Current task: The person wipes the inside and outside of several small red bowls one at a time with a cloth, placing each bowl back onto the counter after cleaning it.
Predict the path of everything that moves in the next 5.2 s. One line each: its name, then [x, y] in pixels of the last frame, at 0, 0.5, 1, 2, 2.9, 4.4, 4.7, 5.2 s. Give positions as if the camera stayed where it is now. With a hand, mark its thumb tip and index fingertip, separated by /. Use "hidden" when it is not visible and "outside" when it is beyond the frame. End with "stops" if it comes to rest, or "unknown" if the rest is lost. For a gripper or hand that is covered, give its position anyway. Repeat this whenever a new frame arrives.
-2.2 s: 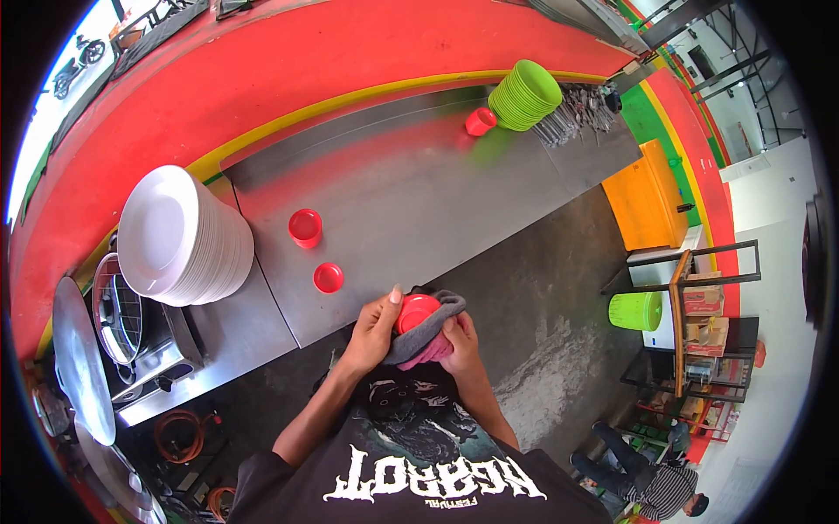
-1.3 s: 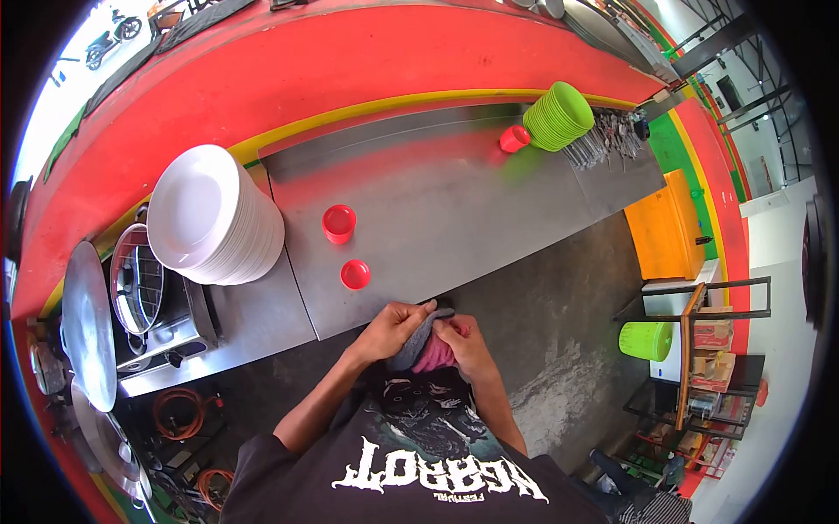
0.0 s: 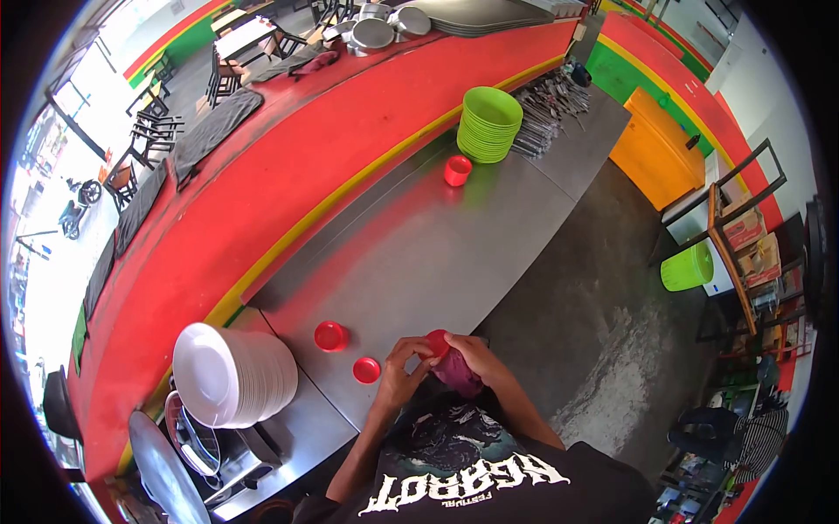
pink and grey cloth: [458, 372] [494, 242] [485, 186] [468, 226] [383, 351] [380, 375] [406, 359] [472, 319]
small red bowl: [437, 345] [467, 229] [461, 165] stops
small red bowl: [367, 371] [367, 371] [367, 371] [367, 371] [367, 371] hidden hidden [437, 300]
left hand: [431, 360]/[429, 349] [467, 216]/[454, 205] [460, 161]/[452, 160] [413, 263]/[419, 263] [357, 390]/[351, 393] [356, 356]/[368, 344] [374, 334]/[384, 327] [444, 293]/[434, 296]
right hand: [449, 333]/[437, 348] [486, 216]/[485, 227] [477, 158]/[477, 169] [454, 219]/[453, 224] [377, 367]/[369, 356] [376, 367]/[362, 355] [402, 354]/[386, 335] [452, 286]/[437, 300]

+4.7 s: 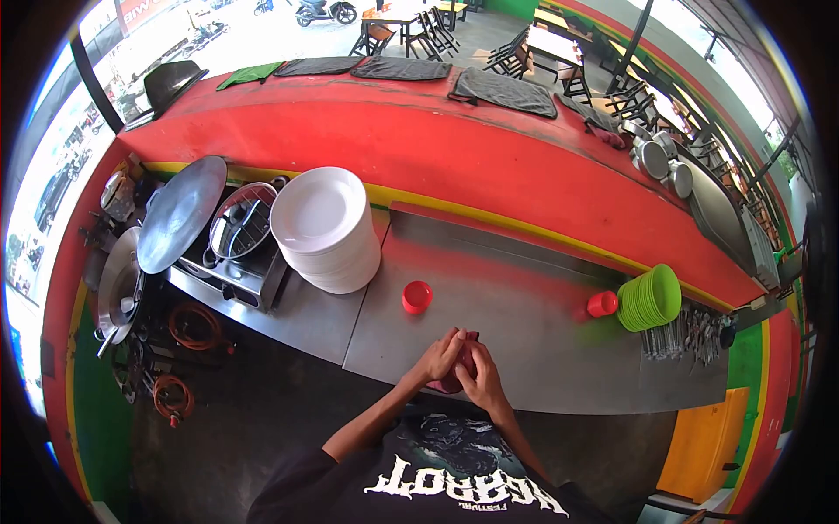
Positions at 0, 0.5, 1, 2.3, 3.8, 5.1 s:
pink and grey cloth: [456, 369] [523, 398] [555, 414] [581, 436] [590, 439] [589, 425]
small red bowl: hidden [516, 362] hidden [578, 398] [584, 401] hidden
left hand: [459, 332]/[464, 336] [530, 363]/[517, 357] [550, 376]/[545, 379] [593, 402]/[581, 398] [592, 403]/[586, 403] [585, 399]/[578, 397]
right hand: [459, 365]/[465, 342] [540, 365]/[520, 361] [551, 418]/[551, 393] [582, 421]/[583, 412] [587, 437]/[591, 421] [585, 419]/[591, 406]

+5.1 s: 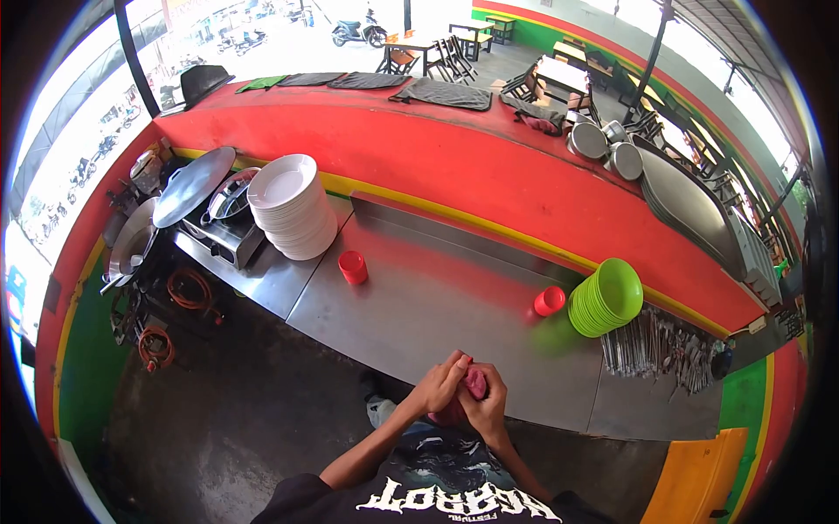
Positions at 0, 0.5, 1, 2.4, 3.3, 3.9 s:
pink and grey cloth: [465, 392] [469, 382] [472, 391] [495, 379] [477, 399] [475, 398]
small red bowl: hidden hidden [471, 354] [465, 375] hidden hidden
right hand: [459, 382]/[469, 370] [463, 376]/[472, 362] [478, 374]/[477, 362] [493, 377]/[503, 361] [471, 395]/[477, 379] [468, 398]/[474, 377]

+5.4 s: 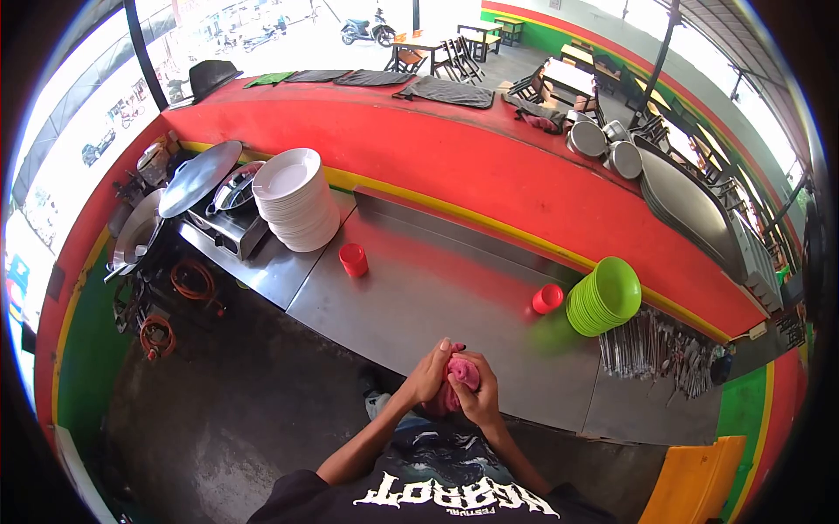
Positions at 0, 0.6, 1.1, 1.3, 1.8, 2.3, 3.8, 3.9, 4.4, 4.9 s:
pink and grey cloth: [455, 384] [460, 387] [462, 388] [475, 390] [452, 382] [443, 367] [464, 404] [465, 401] [466, 352] [437, 328]
small red bowl: hidden [461, 352] [462, 363] [462, 368] [448, 361] [434, 349] [450, 387] [450, 384] [454, 333] [433, 306]
left hand: [441, 340]/[453, 355] [450, 337]/[457, 359] [458, 343]/[461, 354] [458, 345]/[462, 358] [447, 334]/[442, 356] [430, 323]/[426, 344] [460, 359]/[448, 374] [459, 355]/[452, 369] [445, 332]/[454, 341] [427, 307]/[431, 316]
right hand: [449, 375]/[455, 356] [455, 380]/[462, 365] [464, 374]/[466, 367] [504, 360]/[491, 357] [451, 366]/[466, 344] [441, 348]/[454, 331] [463, 370]/[466, 355] [465, 365]/[468, 354] [460, 351]/[470, 336] [450, 309]/[452, 299]

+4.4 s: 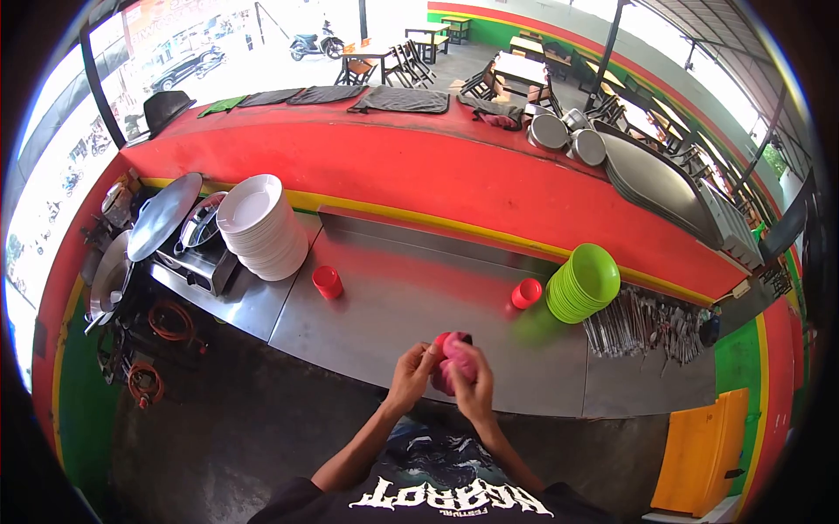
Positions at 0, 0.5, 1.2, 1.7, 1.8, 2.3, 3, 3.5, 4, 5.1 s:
pink and grey cloth: [456, 363] [423, 344] [404, 330] [391, 298] [385, 295] [362, 284] [389, 341] [424, 360] [491, 361] [492, 357]
small red bowl: [440, 346] [418, 323] [405, 296] [387, 298] [383, 299] [391, 300] [402, 302] [427, 319] [483, 323] [498, 311]
left hand: [432, 346]/[442, 353] [410, 324]/[415, 331] [391, 294]/[395, 303] [378, 290]/[383, 299] [375, 291]/[381, 300] [369, 295]/[380, 292] [394, 314]/[394, 306] [417, 322]/[418, 308] [480, 320]/[476, 316] [452, 327]/[452, 327]
right hand: [450, 363]/[457, 347] [433, 322]/[434, 312] [427, 300]/[422, 301] [392, 283]/[401, 275] [384, 282]/[394, 273] [354, 286]/[360, 272] [421, 304]/[404, 305] [436, 324]/[427, 332] [495, 327]/[497, 336] [489, 332]/[492, 334]

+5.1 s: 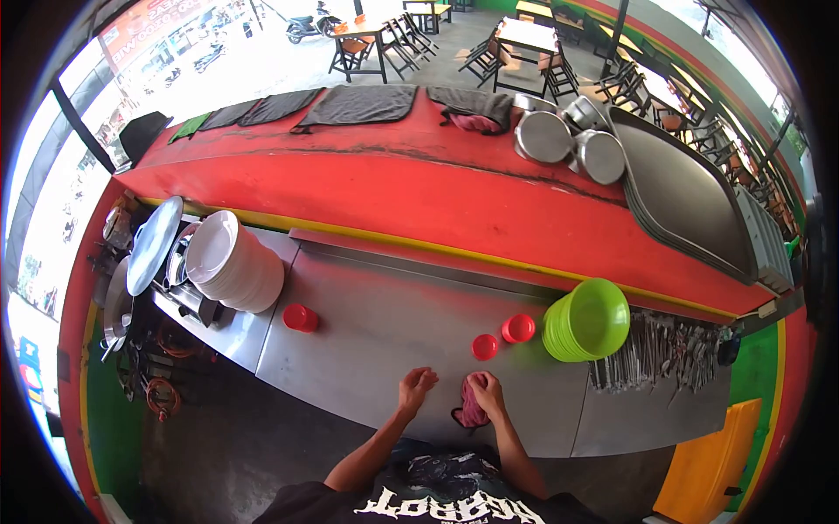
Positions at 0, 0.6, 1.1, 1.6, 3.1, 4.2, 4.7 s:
pink and grey cloth: [471, 403] [335, 369] [306, 359] [306, 360] [295, 362] [312, 372] [303, 381]
small red bowl: [296, 316] [296, 316] [297, 316] [294, 315] [290, 319] [303, 336] [294, 342]
left hand: [427, 371]/[430, 368] [285, 329]/[281, 323] [285, 324]/[286, 309] [287, 328]/[280, 309] [282, 327]/[278, 317] [284, 338]/[282, 333] [285, 344]/[300, 334]
right hand: [469, 376]/[473, 376] [327, 340]/[339, 331] [296, 329]/[310, 312] [298, 330]/[310, 313] [292, 330]/[300, 327] [314, 344]/[314, 344] [299, 353]/[298, 359]

